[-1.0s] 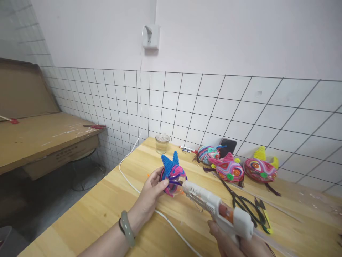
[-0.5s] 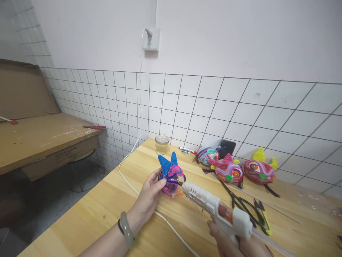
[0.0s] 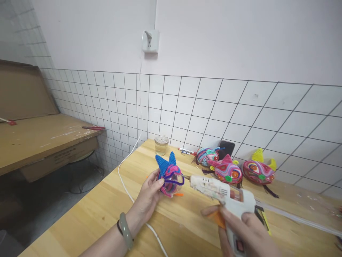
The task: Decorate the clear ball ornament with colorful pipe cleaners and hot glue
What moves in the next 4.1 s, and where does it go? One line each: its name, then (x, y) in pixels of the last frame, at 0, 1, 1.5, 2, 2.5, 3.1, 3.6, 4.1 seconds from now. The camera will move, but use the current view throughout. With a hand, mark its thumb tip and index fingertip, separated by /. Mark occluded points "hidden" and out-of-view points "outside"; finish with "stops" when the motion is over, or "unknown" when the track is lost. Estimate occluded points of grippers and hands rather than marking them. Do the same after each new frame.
white hot glue gun with white cord: hidden (222, 192) (221, 198) (217, 199) (218, 199) (217, 199) (219, 197) (219, 196)

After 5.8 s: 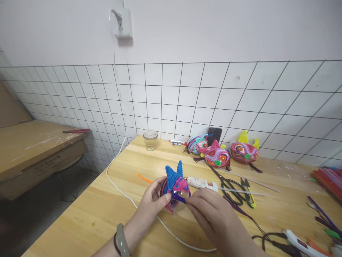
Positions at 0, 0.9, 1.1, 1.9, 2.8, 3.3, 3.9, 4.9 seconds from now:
clear ball ornament with blue ears and pipe cleaners: (176, 191) (177, 195) (177, 196) (177, 199) stops
left hand: (172, 192)/(171, 178) (173, 196)/(175, 181) (172, 196)/(176, 183) (173, 192)/(177, 188) (174, 196)/(177, 191) (174, 195)/(177, 192) (172, 198)/(177, 189) (171, 199)/(180, 191)
right hand: (192, 204)/(185, 204) (190, 206)/(184, 206) (187, 208)/(185, 206) (189, 209)/(183, 208) (193, 211)/(184, 209) (190, 210)/(183, 210) (191, 209)/(186, 211) (190, 212)/(182, 210)

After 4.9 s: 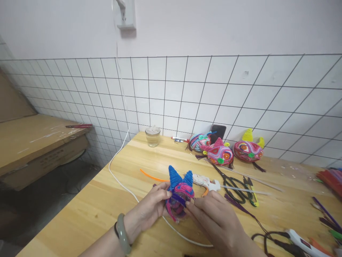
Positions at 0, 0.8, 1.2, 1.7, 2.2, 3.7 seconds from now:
left hand: (174, 195)/(182, 188) (173, 195)/(183, 186) (173, 195)/(183, 187) (173, 194)/(182, 187) (173, 195)/(181, 189) (169, 181)/(182, 187)

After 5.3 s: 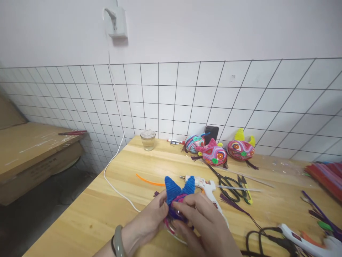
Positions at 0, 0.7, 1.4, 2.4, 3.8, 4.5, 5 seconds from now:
clear ball ornament with blue ears and pipe cleaners: (178, 206) (183, 205) (183, 210) (182, 209) (171, 197) stops
left hand: (170, 200)/(184, 195) (186, 217)/(190, 203) (185, 215)/(188, 212) (183, 210)/(190, 202) (162, 186)/(177, 189) (170, 197)/(178, 189) (174, 199)/(179, 193)
right hand: (178, 218)/(172, 207) (182, 218)/(175, 219) (182, 218)/(177, 225) (184, 219)/(177, 220) (204, 209)/(195, 212) (182, 213)/(172, 204) (178, 212)/(175, 211)

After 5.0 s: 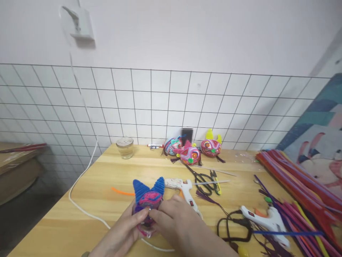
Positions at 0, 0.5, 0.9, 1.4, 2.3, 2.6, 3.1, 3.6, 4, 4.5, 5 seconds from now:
left hand: (149, 208)/(154, 201) (151, 208)/(156, 201) (151, 208)/(156, 199) (152, 212)/(156, 201) (145, 214)/(152, 195) (144, 214)/(151, 195) (146, 217)/(153, 194) (139, 205)/(152, 190) (141, 196)/(152, 192) (132, 190)/(153, 192) (141, 201)/(152, 192)
right hand: (154, 221)/(151, 221) (152, 222)/(148, 219) (151, 223)/(148, 216) (153, 223)/(151, 214) (169, 198)/(180, 214) (168, 200)/(172, 213) (162, 213)/(151, 211) (157, 212)/(148, 213) (158, 213)/(149, 212) (158, 214)/(149, 213) (161, 211)/(151, 210)

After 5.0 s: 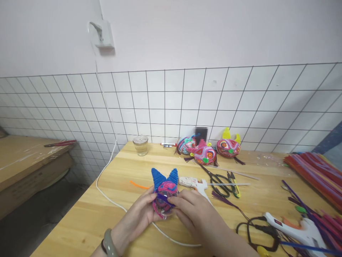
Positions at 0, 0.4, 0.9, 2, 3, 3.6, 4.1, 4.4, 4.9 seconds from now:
clear ball ornament with blue ears and pipe cleaners: (166, 195) (165, 195) (165, 196) (165, 196) (165, 195) (165, 197) (156, 190) (162, 193) (164, 194)
left hand: (158, 194)/(168, 187) (157, 193)/(169, 188) (157, 195)/(168, 190) (157, 195)/(166, 191) (157, 196)/(165, 188) (158, 196)/(165, 188) (149, 185)/(155, 182) (154, 191)/(162, 187) (154, 192)/(164, 188)
right hand: (177, 205)/(168, 203) (177, 206)/(168, 203) (176, 209)/(167, 206) (175, 208)/(168, 209) (173, 207)/(167, 206) (170, 223)/(164, 224) (174, 229)/(157, 222) (176, 208)/(165, 196) (175, 207)/(165, 199)

